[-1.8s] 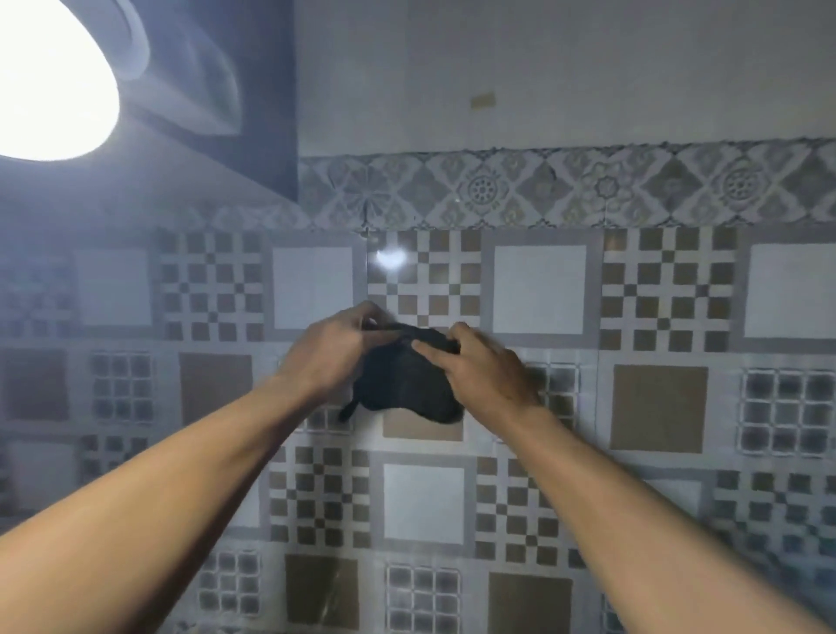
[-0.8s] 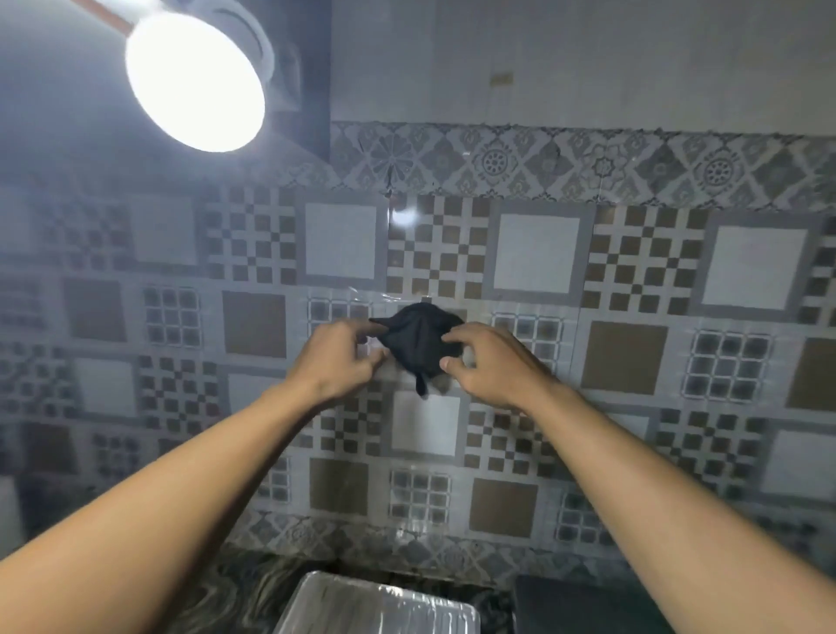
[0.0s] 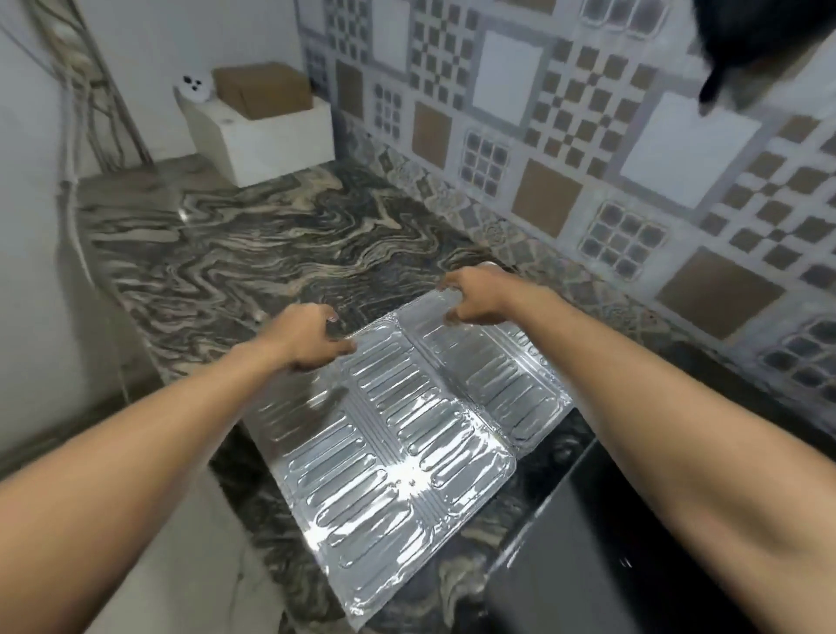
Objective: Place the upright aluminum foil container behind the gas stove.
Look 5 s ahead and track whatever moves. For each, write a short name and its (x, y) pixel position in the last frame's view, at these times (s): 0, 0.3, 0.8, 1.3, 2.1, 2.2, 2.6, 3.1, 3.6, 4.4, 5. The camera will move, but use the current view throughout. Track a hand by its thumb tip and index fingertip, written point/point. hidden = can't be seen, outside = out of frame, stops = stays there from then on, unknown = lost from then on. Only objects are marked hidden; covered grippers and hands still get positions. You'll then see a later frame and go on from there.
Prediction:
folding aluminum foil splash guard: (425, 425) (441, 416) (428, 410) (423, 323) (444, 307) (446, 308) (438, 307) (447, 289) (528, 257) (706, 280) (795, 310)
left hand: (359, 345)/(334, 322) (334, 401)/(309, 358) (307, 346)/(316, 332) (283, 198)/(307, 180) (341, 172)/(217, 185) (364, 166)/(227, 180) (389, 174)/(222, 175) (315, 184)/(279, 157) (405, 225)/(424, 171) (577, 235)/(655, 186) (687, 262)/(735, 206)
right hand: (442, 319)/(442, 283) (423, 347)/(411, 326) (427, 336)/(392, 295) (461, 201)/(446, 187) (495, 204)/(433, 185) (493, 205)/(431, 186) (484, 201)/(420, 193) (491, 218)/(458, 164) (612, 198)/(583, 152) (769, 242)/(760, 172) outside/(834, 192)

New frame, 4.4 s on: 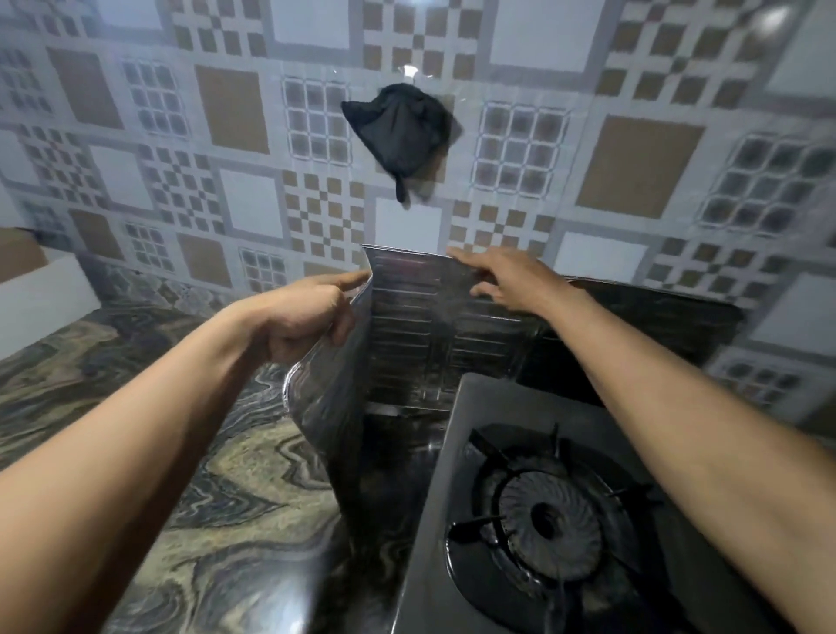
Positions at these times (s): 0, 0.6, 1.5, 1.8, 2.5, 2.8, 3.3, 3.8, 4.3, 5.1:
folding aluminum foil splash guard: (444, 333) (499, 334) (584, 351) (573, 347) (552, 354) (550, 352) (585, 358) (569, 344) (571, 338) (549, 332)
left hand: (330, 340)/(380, 279) (415, 333)/(431, 281) (473, 371)/(491, 298) (455, 358)/(470, 285) (462, 357)/(462, 308) (458, 356)/(468, 286) (493, 327)/(502, 268) (463, 318)/(472, 254) (481, 319)/(494, 256) (607, 375)/(626, 320)
right hand: (476, 287)/(449, 245) (523, 282)/(492, 247) (555, 306)/(540, 259) (566, 301)/(537, 259) (473, 302)/(462, 264) (464, 331)/(463, 253) (514, 328)/(513, 268) (560, 326)/(549, 282) (636, 331)/(617, 299) (711, 352)/(697, 311)

